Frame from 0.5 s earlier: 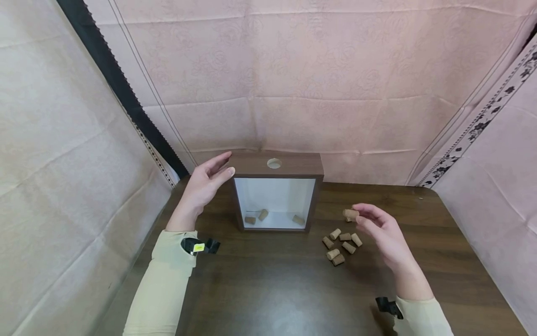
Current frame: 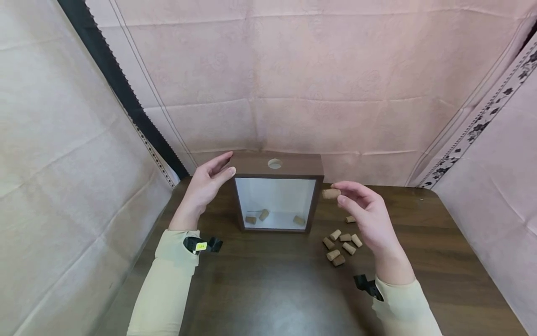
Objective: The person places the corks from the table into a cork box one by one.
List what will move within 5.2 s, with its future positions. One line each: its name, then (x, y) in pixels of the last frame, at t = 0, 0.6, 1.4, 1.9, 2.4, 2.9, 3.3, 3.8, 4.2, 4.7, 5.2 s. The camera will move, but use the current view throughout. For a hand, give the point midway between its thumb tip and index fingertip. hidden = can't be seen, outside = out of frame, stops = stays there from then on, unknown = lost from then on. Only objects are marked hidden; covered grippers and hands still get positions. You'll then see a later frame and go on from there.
wine cork: (331, 193) (307, 175) (284, 158) (276, 155) (277, 156) (277, 158) (276, 165) (289, 225) stops
right hand: (334, 193) (310, 173) (286, 155) (279, 150) (279, 152) (279, 153) (277, 156) (282, 157) (323, 178) (342, 225) (353, 248)

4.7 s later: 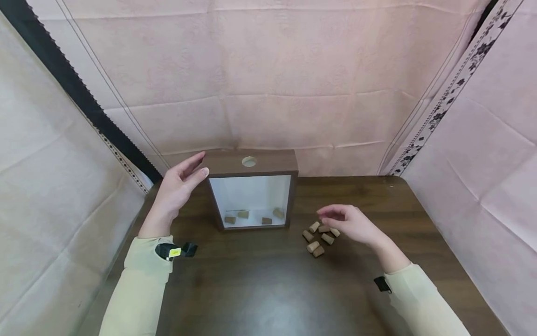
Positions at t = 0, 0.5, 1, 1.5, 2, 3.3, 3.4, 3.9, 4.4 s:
wine cork: (327, 239) (327, 239) (327, 239) (327, 240) (326, 240) (320, 205) (321, 197) (304, 167) (260, 153)
right hand: (318, 218) (330, 239) (329, 242) (327, 241) (326, 244) (321, 204) (320, 197) (308, 168) (263, 150)

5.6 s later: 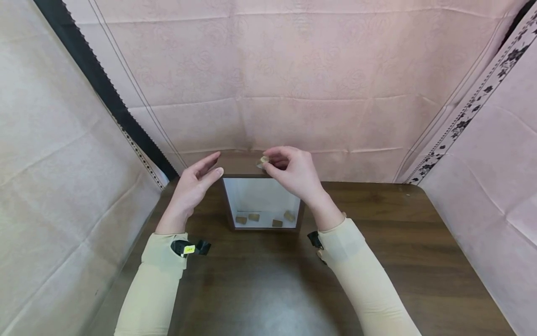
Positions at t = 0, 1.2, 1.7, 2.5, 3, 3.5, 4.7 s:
wine cork: (264, 161) (265, 219) stops
wine cork: (345, 237) (345, 237) (345, 237) (344, 237) (344, 237) (345, 235) (342, 210)
right hand: (262, 160) (299, 189) (342, 220) (339, 236) (340, 236) (341, 234) (340, 209)

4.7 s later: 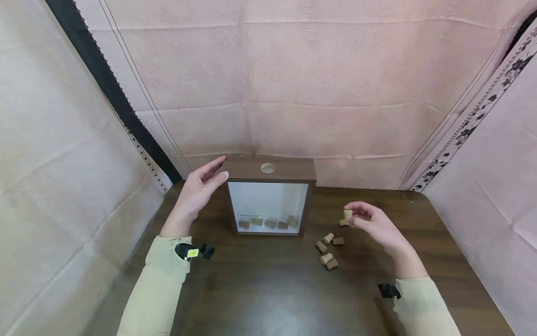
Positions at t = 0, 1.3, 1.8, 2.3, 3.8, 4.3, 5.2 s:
wine cork: (348, 216) (281, 170) (271, 158) (269, 164) hidden hidden hidden
right hand: (345, 215) (278, 169) (269, 156) (267, 161) (267, 163) (276, 164) (314, 211)

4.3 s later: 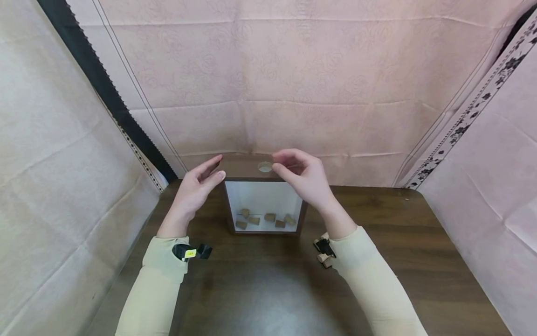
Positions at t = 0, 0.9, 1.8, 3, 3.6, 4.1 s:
right hand: (272, 163) (311, 210) (336, 237) stops

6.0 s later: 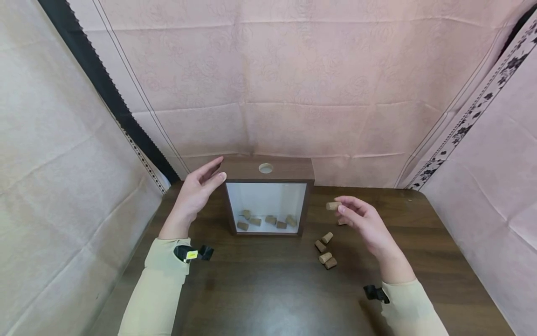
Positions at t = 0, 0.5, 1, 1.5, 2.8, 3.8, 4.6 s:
wine cork: (333, 205) (327, 189) (311, 174) (291, 164) (267, 163) hidden hidden
right hand: (335, 205) (330, 185) (315, 172) (295, 163) (266, 161) (271, 166) (329, 202)

